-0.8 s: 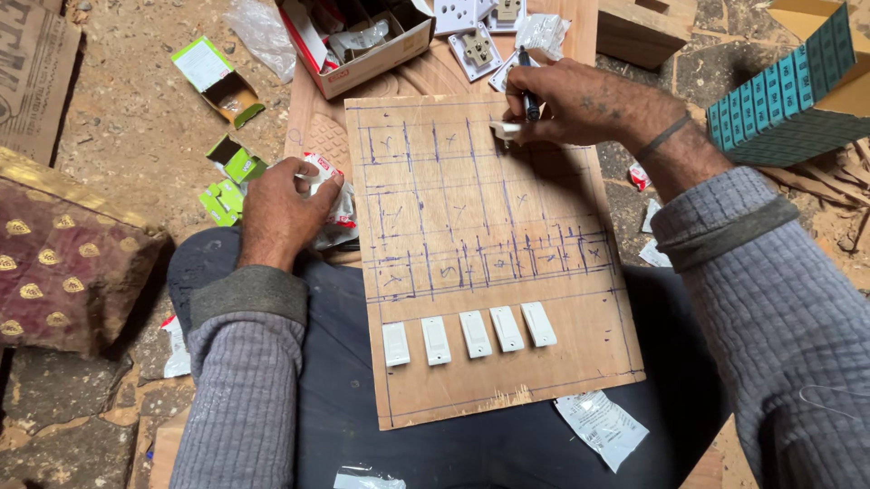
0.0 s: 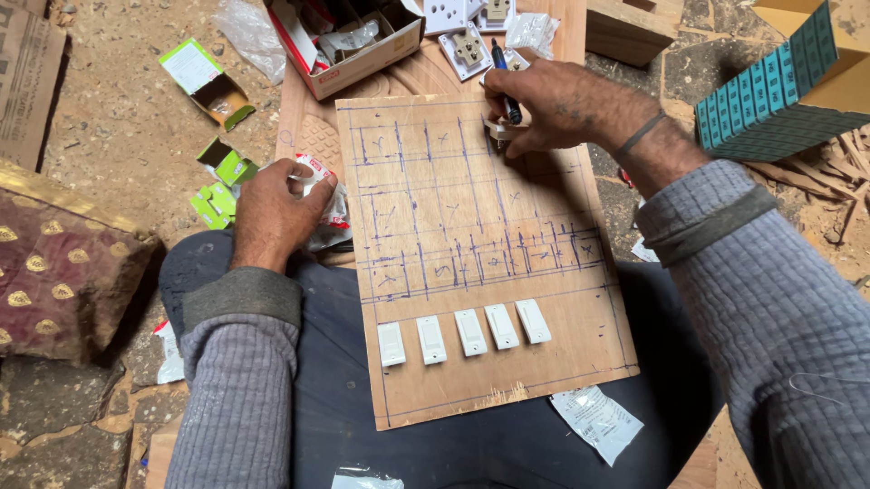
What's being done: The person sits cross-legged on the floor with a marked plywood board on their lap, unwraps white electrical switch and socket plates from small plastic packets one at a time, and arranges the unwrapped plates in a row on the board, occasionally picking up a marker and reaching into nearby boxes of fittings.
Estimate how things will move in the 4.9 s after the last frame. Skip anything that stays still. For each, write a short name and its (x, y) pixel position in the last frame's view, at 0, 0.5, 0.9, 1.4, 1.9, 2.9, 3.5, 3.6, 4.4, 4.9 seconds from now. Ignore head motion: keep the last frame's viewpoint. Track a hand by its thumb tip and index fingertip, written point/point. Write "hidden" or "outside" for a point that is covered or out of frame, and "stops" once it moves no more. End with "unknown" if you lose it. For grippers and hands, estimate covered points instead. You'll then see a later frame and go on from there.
blue and black pen: (506, 82) (509, 82) (521, 82) (520, 84) (550, 71) (531, 82) (621, 109) (612, 106) (580, 95) (608, 56)
small white switch: (502, 132) (503, 134) (503, 131) (500, 128) (507, 128) (501, 122) (568, 134) (562, 132) (545, 129) (550, 127)
right hand: (509, 158)/(500, 105) (504, 155)/(503, 108) (506, 154)/(513, 111) (500, 150)/(510, 110) (527, 142)/(528, 79) (506, 122)/(515, 99) (575, 130)/(600, 116) (570, 129)/(592, 115) (540, 132)/(555, 109) (573, 90)/(580, 75)

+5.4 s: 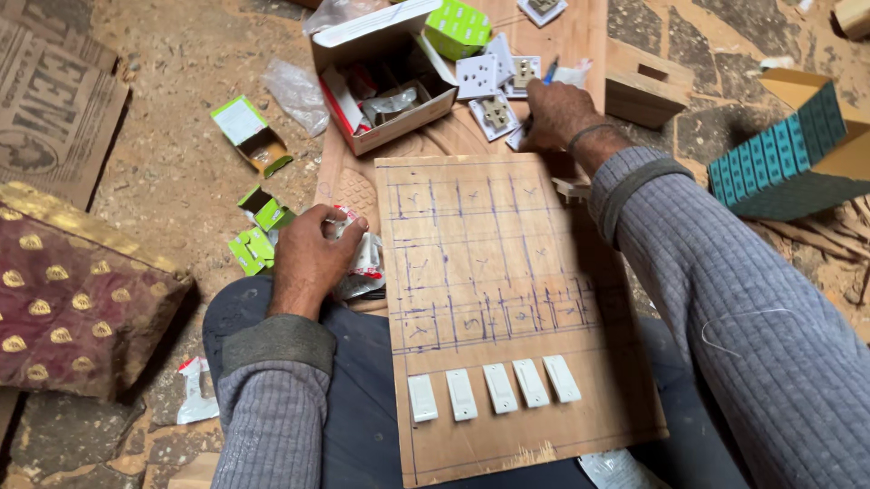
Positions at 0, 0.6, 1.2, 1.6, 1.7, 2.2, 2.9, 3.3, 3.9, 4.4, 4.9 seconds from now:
blue and black pen: (549, 75) (543, 107) (539, 113) (539, 113) (539, 113) (538, 112) (533, 112) (534, 117) (476, 152) (428, 147) (416, 159)
square white socket plate: (522, 134) (525, 153) (529, 159) (527, 157) (526, 157) (527, 159) (531, 169) (534, 173) (470, 191) (416, 191) (410, 198)
left hand: (366, 222)/(341, 219) (366, 221)/(343, 213) (367, 220)/(341, 213) (367, 220)/(342, 214) (368, 221)/(343, 213) (369, 220)/(345, 212) (372, 216)/(345, 209) (373, 216)/(346, 207) (375, 209)/(354, 200) (392, 226)/(392, 171) (402, 234)/(398, 173)
right hand: (506, 154)/(524, 95) (529, 181)/(528, 122) (532, 175)/(525, 121) (535, 174)/(522, 119) (534, 173)/(523, 118) (530, 177)/(523, 122) (547, 183)/(538, 160) (543, 208)/(514, 152) (472, 221)/(460, 172) (414, 226)/(407, 173) (398, 222)/(393, 181)

